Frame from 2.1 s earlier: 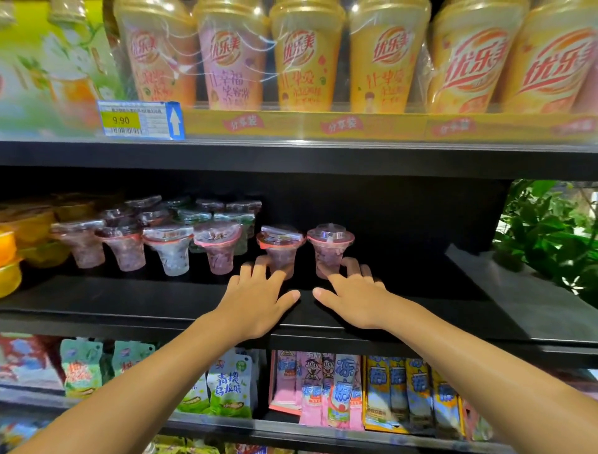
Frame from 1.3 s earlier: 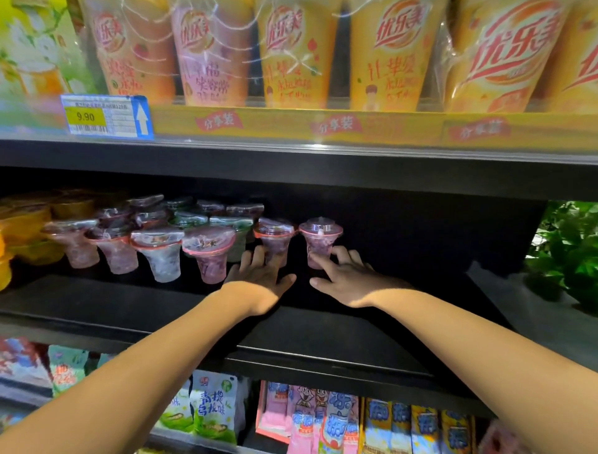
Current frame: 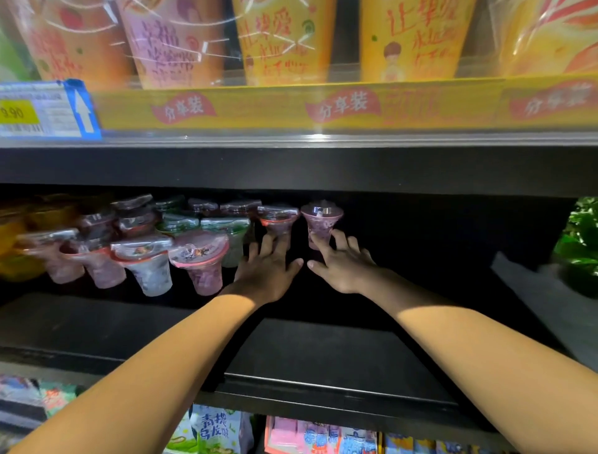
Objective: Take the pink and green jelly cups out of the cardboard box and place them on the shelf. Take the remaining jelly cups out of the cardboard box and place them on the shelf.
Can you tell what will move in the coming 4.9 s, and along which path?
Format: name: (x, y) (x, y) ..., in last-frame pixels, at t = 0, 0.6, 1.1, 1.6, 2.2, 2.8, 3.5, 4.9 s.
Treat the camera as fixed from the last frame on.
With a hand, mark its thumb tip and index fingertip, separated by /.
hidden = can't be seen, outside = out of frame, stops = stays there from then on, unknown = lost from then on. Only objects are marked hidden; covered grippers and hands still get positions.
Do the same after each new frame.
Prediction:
left hand: (301, 259)/(286, 231) (299, 256)/(286, 229) (312, 278)/(303, 248) (243, 391)/(234, 322) outside outside outside outside
right hand: (310, 261)/(313, 232) (310, 265)/(314, 237) (319, 287)/(329, 258) (285, 387)/(297, 316) outside outside outside outside

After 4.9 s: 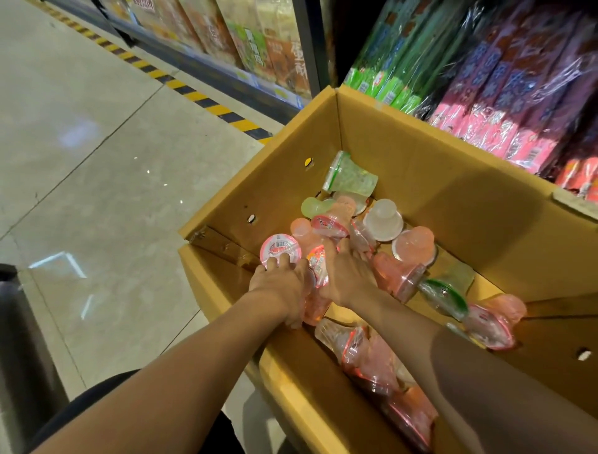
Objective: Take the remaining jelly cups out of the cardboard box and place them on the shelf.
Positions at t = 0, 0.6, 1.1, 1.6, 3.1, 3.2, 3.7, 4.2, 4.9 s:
pink jelly cup with red rim: (308, 290) (317, 244) hidden hidden hidden hidden hidden hidden hidden
pink jelly cup with red lid: (321, 265) (374, 218) hidden hidden hidden hidden hidden hidden hidden
left hand: (295, 323)/(302, 256) (328, 294)/(310, 207) unknown
right hand: (322, 291)/(327, 245) (349, 251)/(385, 187) unknown

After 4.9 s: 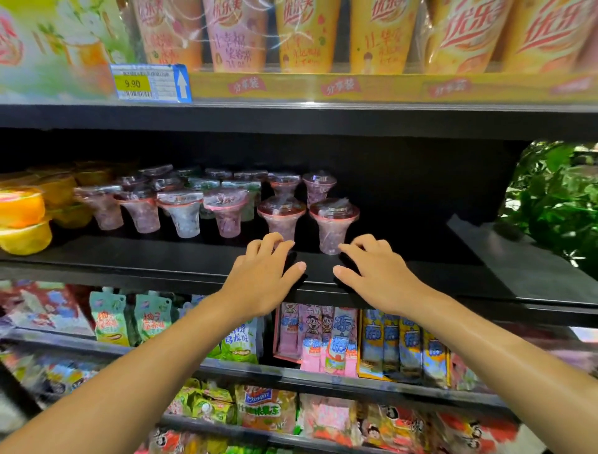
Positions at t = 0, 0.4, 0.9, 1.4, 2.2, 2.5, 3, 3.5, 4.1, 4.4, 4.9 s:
pink jelly cup with red rim: (281, 219) (283, 219) (282, 211) (275, 205) (278, 201) (279, 201) (279, 202) (279, 202) (279, 202) hidden hidden
pink jelly cup with red lid: (333, 225) (334, 223) (327, 214) (319, 207) (319, 203) (320, 202) (320, 202) (320, 202) hidden hidden hidden
left hand: (302, 260)/(292, 239) (303, 256)/(288, 236) (304, 247)/(282, 243) (296, 236)/(283, 213) (299, 230)/(289, 211) (296, 234)/(289, 211) (293, 235)/(285, 212) (205, 281)/(188, 246) outside outside outside
right hand: (333, 265)/(340, 242) (327, 266)/(332, 239) (322, 251)/(323, 230) (314, 238)/(316, 217) (311, 229)/(315, 210) (310, 235)/(315, 214) (301, 235)/(307, 214) (242, 265)/(243, 238) (10, 410)/(26, 345) outside outside

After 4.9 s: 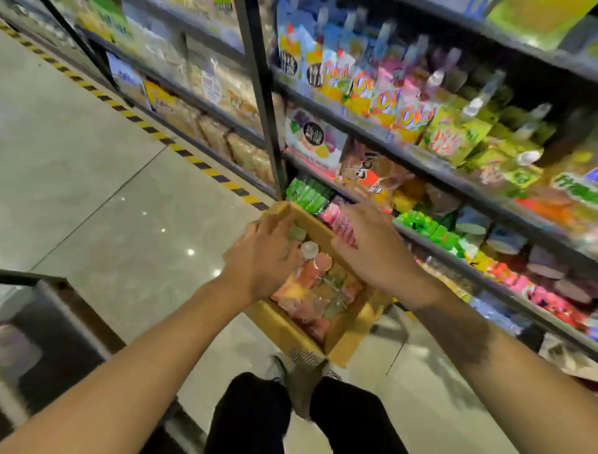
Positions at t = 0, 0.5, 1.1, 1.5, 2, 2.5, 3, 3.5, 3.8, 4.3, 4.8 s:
pink jelly cup with red lid: hidden (306, 307) (308, 320) (308, 320) (306, 315) (303, 309) (306, 310) (306, 309) (305, 300) (301, 269) (285, 223)
clear jelly cup with red rim: hidden (318, 301) (317, 309) (317, 308) (317, 307) (317, 301) (318, 300) (319, 299) (320, 289) (326, 271) (346, 228)
left hand: (303, 243)/(290, 209) (313, 296)/(310, 274) (302, 317)/(311, 306) (307, 312)/(315, 310) (304, 302)/(304, 302) (300, 298)/(302, 299) (301, 310)/(312, 294) (304, 305)/(306, 298) (304, 297)/(303, 292) (295, 268)/(294, 266) (272, 219)/(272, 203)
right hand: (331, 238)/(341, 202) (327, 287)/(332, 272) (318, 298)/(322, 286) (314, 304)/(322, 293) (314, 303)/(321, 293) (315, 307)/(316, 286) (316, 308)/(319, 281) (319, 308)/(317, 280) (318, 302)/(316, 277) (315, 286)/(321, 257) (327, 260)/(345, 173)

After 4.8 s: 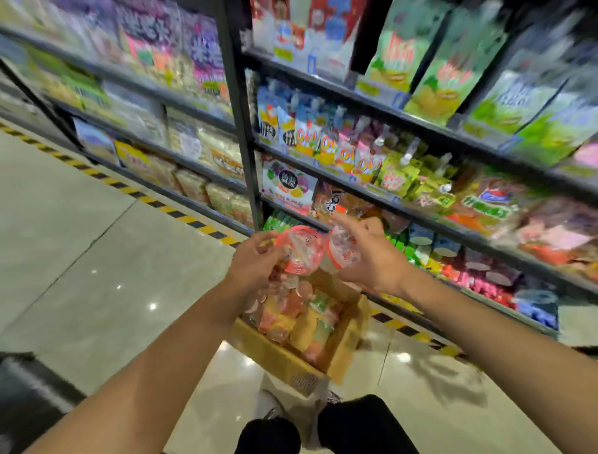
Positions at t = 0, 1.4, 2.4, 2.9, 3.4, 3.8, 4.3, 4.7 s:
pink jelly cup with red lid: (299, 251) outside outside outside outside outside outside outside
clear jelly cup with red rim: (343, 248) outside outside outside outside outside outside outside
left hand: (289, 249)/(285, 238) outside outside outside outside outside outside outside
right hand: (332, 274)/(335, 210) outside outside outside outside outside outside outside

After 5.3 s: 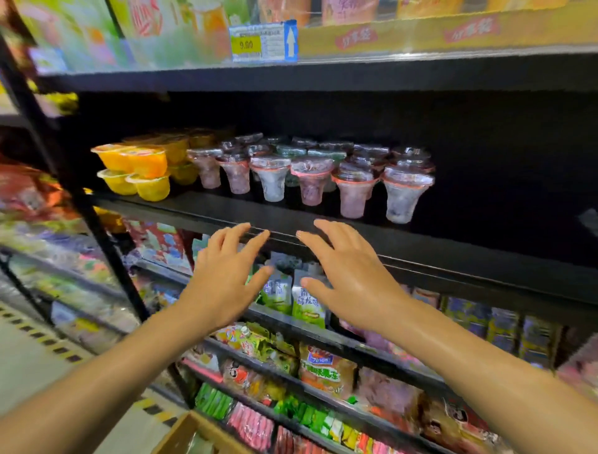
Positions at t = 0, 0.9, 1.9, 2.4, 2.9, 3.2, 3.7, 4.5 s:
left hand: (271, 262)/(265, 227) outside/(62, 426) outside/(153, 436) outside outside outside outside outside
right hand: (300, 275)/(299, 225) outside/(108, 401) outside/(194, 428) outside outside outside outside outside

